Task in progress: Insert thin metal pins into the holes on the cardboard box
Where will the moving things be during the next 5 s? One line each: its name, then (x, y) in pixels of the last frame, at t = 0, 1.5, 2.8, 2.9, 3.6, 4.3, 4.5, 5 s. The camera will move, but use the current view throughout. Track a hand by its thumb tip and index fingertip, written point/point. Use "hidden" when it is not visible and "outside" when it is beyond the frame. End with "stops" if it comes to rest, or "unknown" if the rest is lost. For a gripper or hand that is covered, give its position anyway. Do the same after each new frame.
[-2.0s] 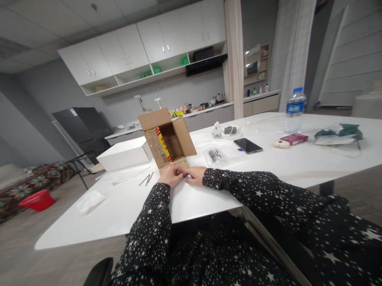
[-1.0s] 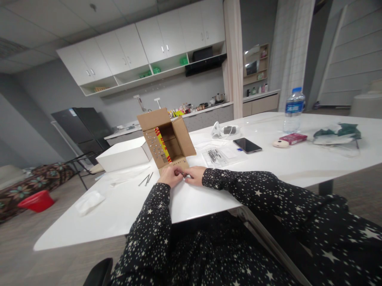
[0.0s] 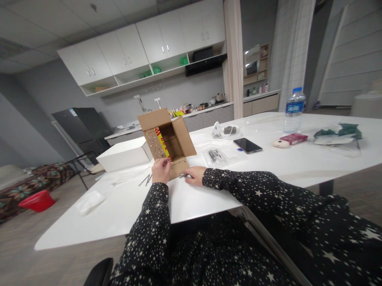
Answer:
left hand: (169, 162)/(170, 160) (167, 165)/(168, 165) (167, 167)/(165, 165) (167, 167)/(165, 164) (177, 169)/(177, 170) (184, 175)/(182, 175) (184, 175)/(182, 175) (180, 171)/(180, 173)

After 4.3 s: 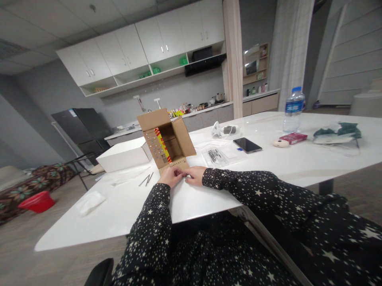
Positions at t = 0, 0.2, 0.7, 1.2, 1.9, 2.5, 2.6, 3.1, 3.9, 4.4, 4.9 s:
thin metal pin: hidden hidden (182, 171) (176, 163) (170, 162) (169, 162) (169, 162) (165, 163) (164, 162) hidden hidden
left hand: (184, 175)/(182, 175) (184, 175)/(182, 176) (181, 172)/(181, 173) (175, 166)/(176, 164) (171, 165)/(171, 163) (171, 165)/(171, 165) (171, 165)/(171, 165) (167, 165)/(168, 166) stops

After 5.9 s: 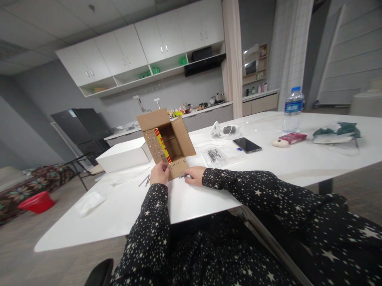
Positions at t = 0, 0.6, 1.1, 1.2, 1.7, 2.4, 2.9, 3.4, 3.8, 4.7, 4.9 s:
thin metal pin: hidden hidden hidden hidden hidden hidden (179, 167) (166, 161) (166, 162) (169, 165) hidden
left hand: (167, 168)/(168, 167) (173, 170)/(174, 169) (183, 175)/(182, 176) (183, 176)/(182, 175) (183, 176)/(182, 176) (182, 175)/(182, 176) (177, 168)/(177, 166) (164, 164)/(165, 162) (164, 164)/(165, 162) (169, 168)/(170, 167) (170, 168)/(171, 167)

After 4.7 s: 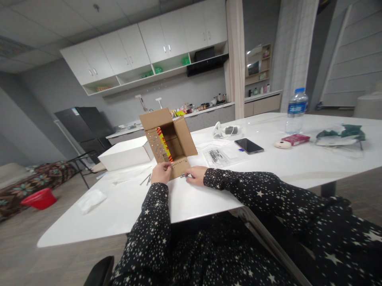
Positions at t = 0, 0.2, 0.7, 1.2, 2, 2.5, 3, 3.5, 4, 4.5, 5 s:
thin metal pin: hidden hidden hidden hidden (176, 167) (166, 161) (163, 161) (163, 162) (167, 163) hidden hidden
left hand: (170, 167)/(171, 166) (171, 168)/(172, 166) (183, 175)/(184, 175) (182, 176)/(182, 177) (177, 168)/(176, 168) (166, 164)/(167, 162) (164, 164)/(164, 160) (164, 164)/(164, 163) (167, 166)/(168, 164) (171, 168)/(172, 167) (180, 176)/(180, 174)

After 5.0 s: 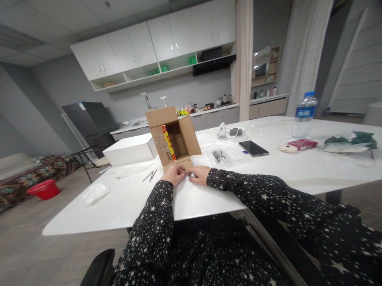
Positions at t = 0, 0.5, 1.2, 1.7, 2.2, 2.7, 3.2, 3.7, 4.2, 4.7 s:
thin metal pin: hidden hidden hidden hidden (182, 165) (170, 159) (170, 159) (174, 161) (175, 162) hidden
left hand: (185, 174)/(185, 172) (184, 175)/(185, 174) (184, 175)/(183, 176) (184, 176)/(183, 177) (179, 167)/(179, 166) (170, 161)/(171, 160) (171, 161)/(172, 160) (175, 165)/(177, 163) (175, 164)/(176, 163) (176, 167)/(177, 166)

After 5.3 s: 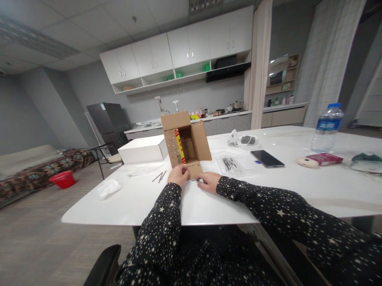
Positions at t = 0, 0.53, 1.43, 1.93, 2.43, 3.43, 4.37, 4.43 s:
left hand: (187, 172)/(188, 171) (195, 179)/(195, 180) (194, 180)/(194, 181) (195, 180)/(194, 181) (195, 181)/(194, 182) (185, 166)/(185, 165) stops

